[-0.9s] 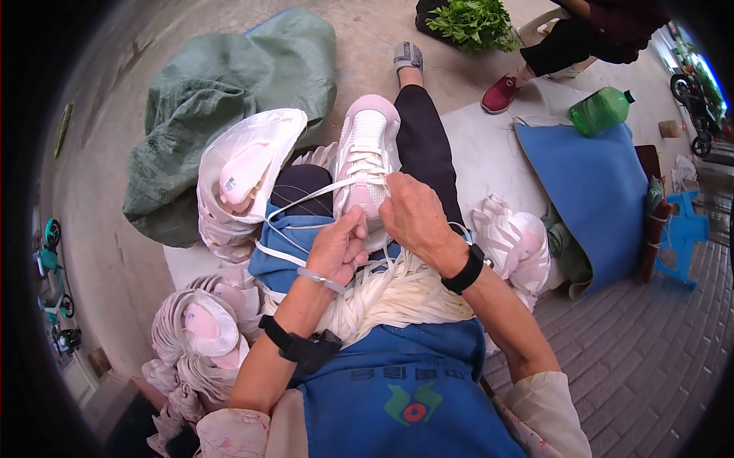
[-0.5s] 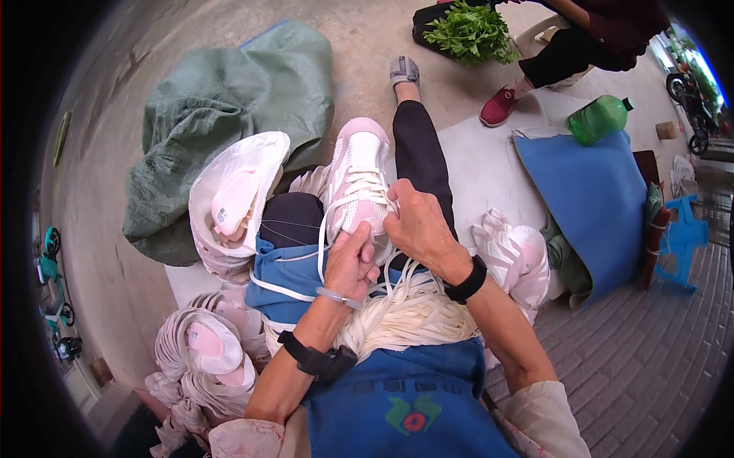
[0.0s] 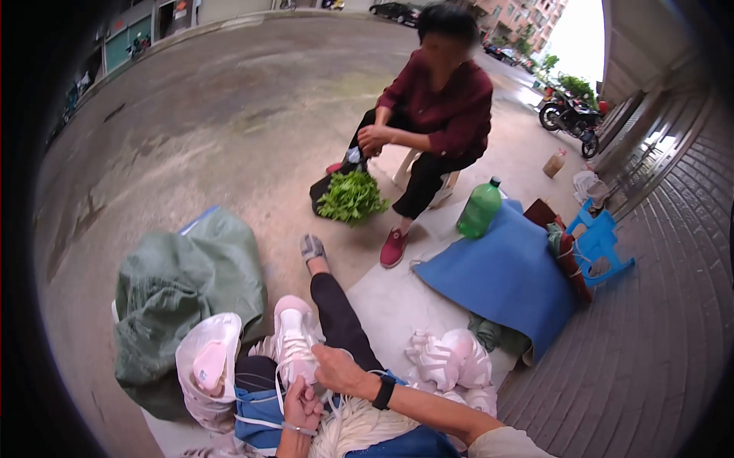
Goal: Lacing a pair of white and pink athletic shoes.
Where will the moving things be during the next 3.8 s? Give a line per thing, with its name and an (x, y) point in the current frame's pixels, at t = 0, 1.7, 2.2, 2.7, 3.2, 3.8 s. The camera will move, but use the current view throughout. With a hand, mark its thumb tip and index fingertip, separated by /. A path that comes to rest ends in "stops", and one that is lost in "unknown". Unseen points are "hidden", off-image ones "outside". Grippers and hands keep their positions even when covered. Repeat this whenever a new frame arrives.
white and pink athletic shoe: (295, 341) (286, 347) (293, 359) (294, 355) (298, 353) (301, 350)
white shoelace: (295, 352) (289, 357) (296, 369) (304, 368) (302, 365) (304, 360)
left hand: (298, 377)/(303, 386) (291, 381)/(305, 389) (300, 393)/(312, 399) (311, 391)/(323, 397) (307, 388)/(319, 395) (313, 380)/(326, 387)
right hand: (320, 367)/(318, 357) (312, 371)/(313, 362) (321, 382)/(322, 372) (331, 381)/(332, 370) (326, 381)/(327, 372) (327, 372)/(329, 365)

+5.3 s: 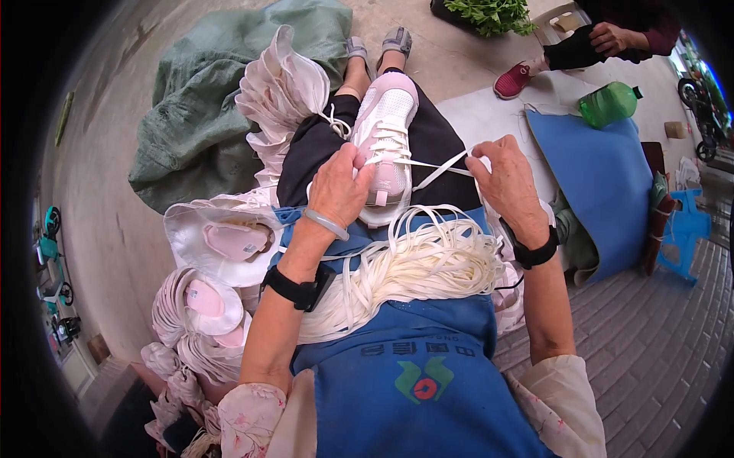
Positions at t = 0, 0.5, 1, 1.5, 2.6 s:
white shoelace: (407, 160) (432, 163) (387, 150) stops
left hand: (370, 166)/(354, 165) (360, 153)/(350, 151) (370, 161)/(359, 167) (371, 166)/(357, 174) (363, 156)/(354, 161)
right hand: (470, 155)/(475, 156) (572, 142)/(560, 145) (407, 162)/(417, 153) (406, 162)/(413, 158) (413, 173)/(418, 162)

